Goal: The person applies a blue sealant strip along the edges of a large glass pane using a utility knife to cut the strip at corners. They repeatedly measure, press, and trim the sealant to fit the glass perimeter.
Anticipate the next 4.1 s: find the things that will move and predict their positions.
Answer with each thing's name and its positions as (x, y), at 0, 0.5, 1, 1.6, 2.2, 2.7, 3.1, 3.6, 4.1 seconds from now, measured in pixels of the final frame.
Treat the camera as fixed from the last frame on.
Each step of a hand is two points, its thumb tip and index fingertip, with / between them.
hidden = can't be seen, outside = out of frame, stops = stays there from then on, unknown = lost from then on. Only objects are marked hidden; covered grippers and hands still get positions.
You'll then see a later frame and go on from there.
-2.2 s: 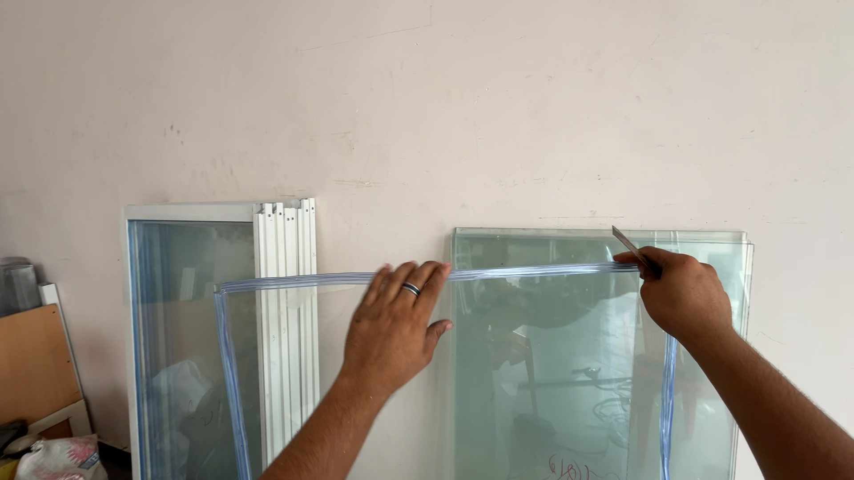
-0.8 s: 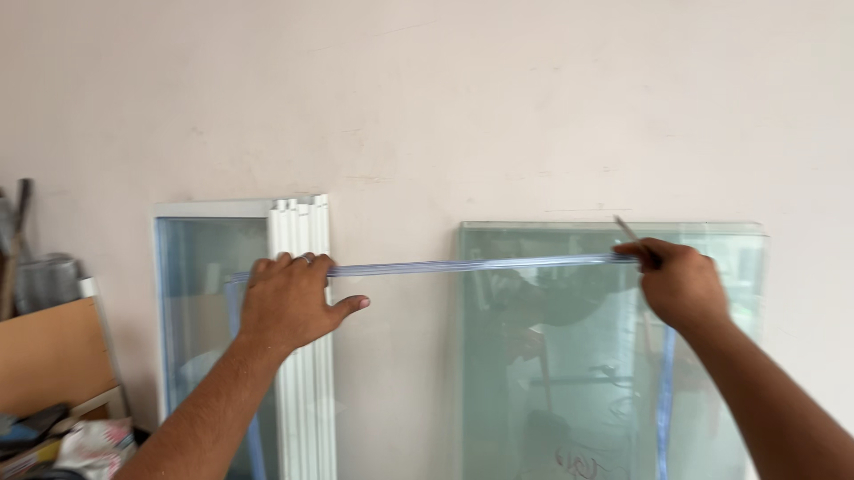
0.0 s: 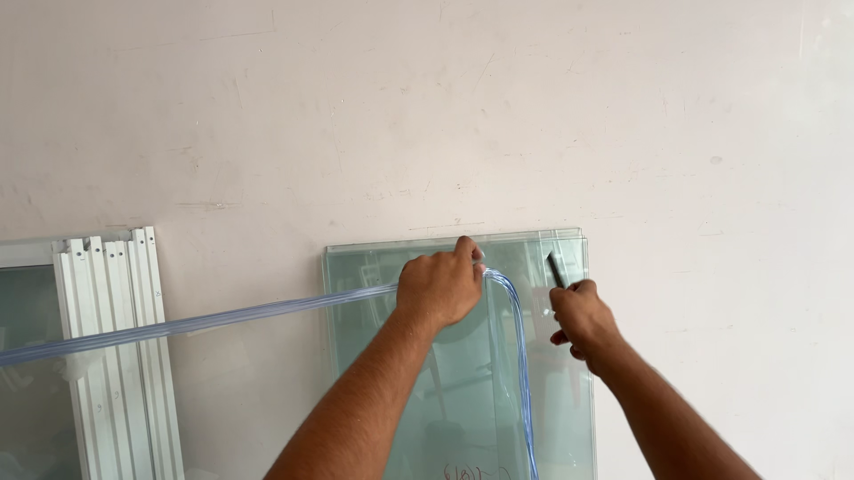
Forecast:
large clear glass pane: (267, 400) (282, 390) (280, 394) (280, 388) (266, 395) (261, 414) (264, 412) (268, 404) (274, 406)
dark utility knife blade: (556, 273) (499, 269) (487, 264) (483, 264) (485, 264) (483, 266) (507, 259) (499, 255) (492, 265)
right hand: (555, 302)/(564, 299) (521, 279)/(512, 272) (514, 268)/(501, 282) (494, 270)/(493, 278) (499, 266)/(499, 273) (492, 270)/(492, 275) (524, 267)/(525, 263) (504, 276)/(509, 284) (510, 289)/(512, 271)

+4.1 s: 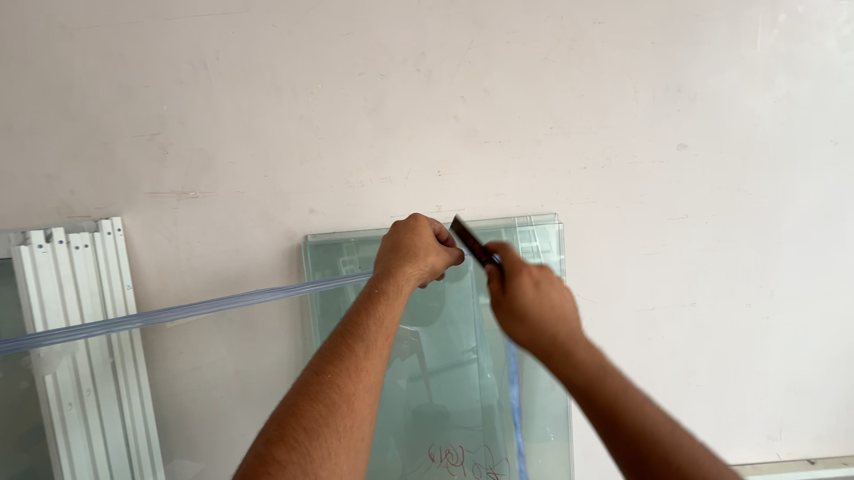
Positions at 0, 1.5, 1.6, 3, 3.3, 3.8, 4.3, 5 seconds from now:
large clear glass pane: (254, 393) (256, 378) (256, 377) (253, 378) (251, 383) (243, 386) (244, 382) (244, 376)
right hand: (492, 267)/(494, 249) (484, 276)/(478, 264) (475, 269)/(471, 260) (504, 268)/(498, 250) (499, 269)/(496, 259) (493, 253)/(488, 254) (478, 250)/(477, 251) (483, 247)/(483, 243)

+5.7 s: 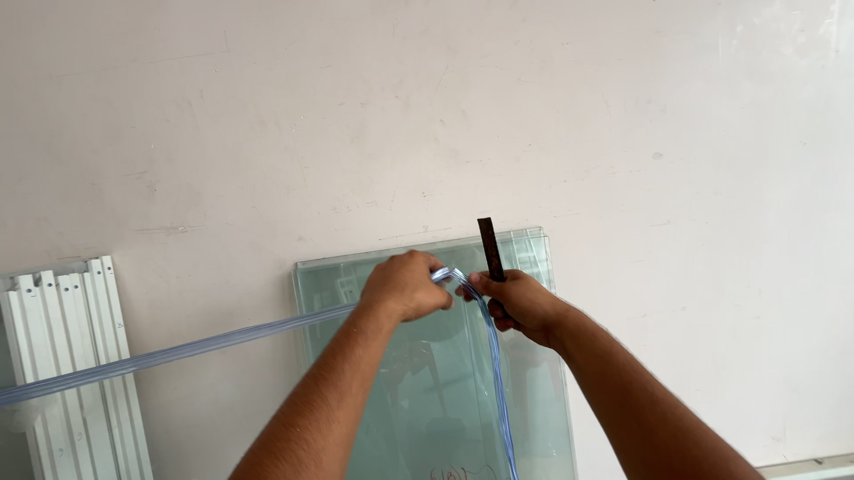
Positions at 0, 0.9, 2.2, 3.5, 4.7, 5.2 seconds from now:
large clear glass pane: (240, 407) (254, 396) (246, 425) (253, 435) (305, 463) outside
blue sealant strip: (320, 316) (327, 307) (330, 306) (333, 302) (501, 437) (503, 419)
dark utility knife blade: (492, 255) (489, 252) (475, 267) (492, 295) (511, 321) (506, 304)
left hand: (448, 308)/(443, 284) (439, 317)/(440, 279) (446, 319)/(428, 286) (467, 316)/(434, 287) (254, 342)/(216, 305) unknown
right hand: (475, 274)/(469, 297) (487, 263)/(484, 262) (474, 299)/(463, 296) (475, 314)/(459, 328) (481, 342)/(473, 350) (477, 307)/(471, 318)

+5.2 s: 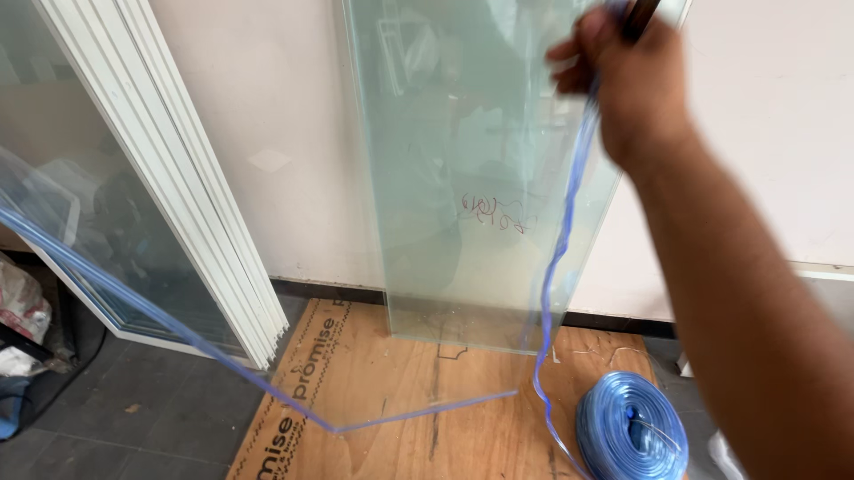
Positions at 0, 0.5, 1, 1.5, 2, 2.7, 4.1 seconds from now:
large clear glass pane: (347, 187) (414, 159) (418, 245) (408, 461) (399, 471) outside outside
blue sealant strip: (578, 167) (575, 185) (572, 210) outside outside outside outside
dark utility knife blade: (640, 16) (615, 16) (583, 16) (76, 418) outside outside (289, 443)

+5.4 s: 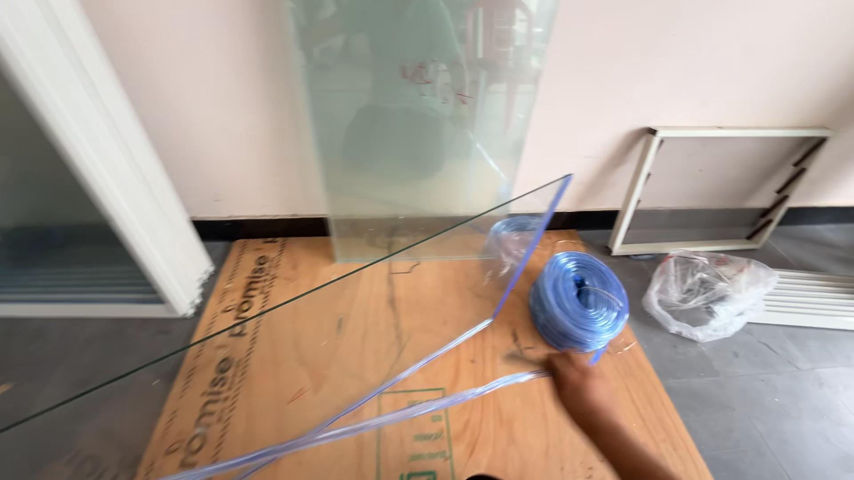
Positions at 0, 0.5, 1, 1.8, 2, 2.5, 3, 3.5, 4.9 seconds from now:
large clear glass pane: hidden hidden hidden (323, 369) (300, 396) (297, 394) (312, 400) (303, 404) (324, 400)
blue sealant strip: (427, 407) (492, 333) (445, 348) outside outside (35, 404) (129, 395) (173, 322) (226, 345)
dark utility knife blade: (528, 359) hidden hidden (70, 400) (7, 351) (117, 300) (213, 306) (244, 232) (301, 291)
right hand: (547, 369)/(542, 359) (595, 253)/(598, 245) (470, 334)/(463, 326) (43, 458)/(45, 468) (49, 399)/(72, 410) (137, 330)/(184, 346) (220, 340)/(259, 357) (258, 257)/(283, 257) (301, 329)/(324, 303)

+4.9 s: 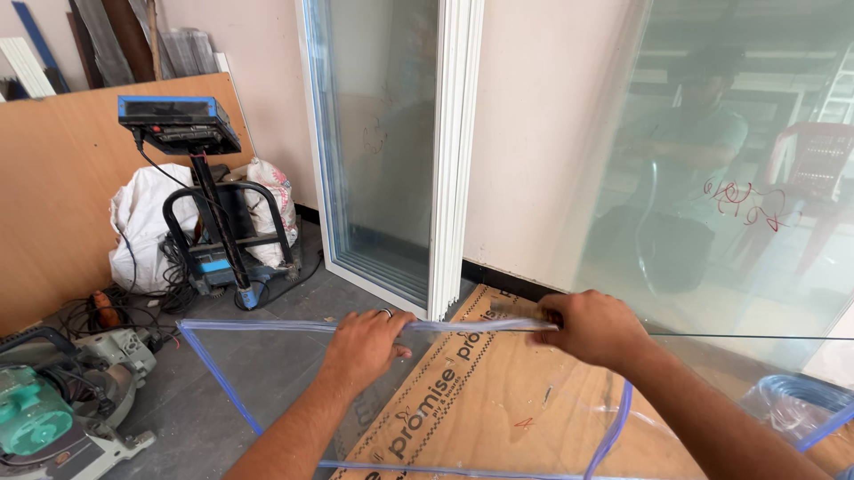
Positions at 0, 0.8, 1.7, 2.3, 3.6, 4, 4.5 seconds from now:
large clear glass pane: (520, 407) (513, 412) (537, 420) (512, 408) (506, 408) (505, 412) (511, 403)
blue sealant strip: (474, 325) (419, 323) (512, 320) (533, 337) (556, 328) (540, 334) (542, 331)
dark utility knife blade: (540, 311) (485, 331) (579, 286) (635, 324) (644, 321) (612, 333) (607, 330)
left hand: (413, 354)/(408, 320) (385, 349)/(377, 320) (450, 358)/(444, 319) (441, 349)/(435, 313) (492, 361)/(480, 341) (486, 362)/(474, 350) (477, 354)/(478, 347)
right hand: (532, 338)/(552, 328) (508, 346)/(520, 345) (596, 299)/(602, 303) (654, 356)/(653, 375) (630, 325)/(640, 333) (620, 355)/(634, 342) (630, 358)/(637, 346)

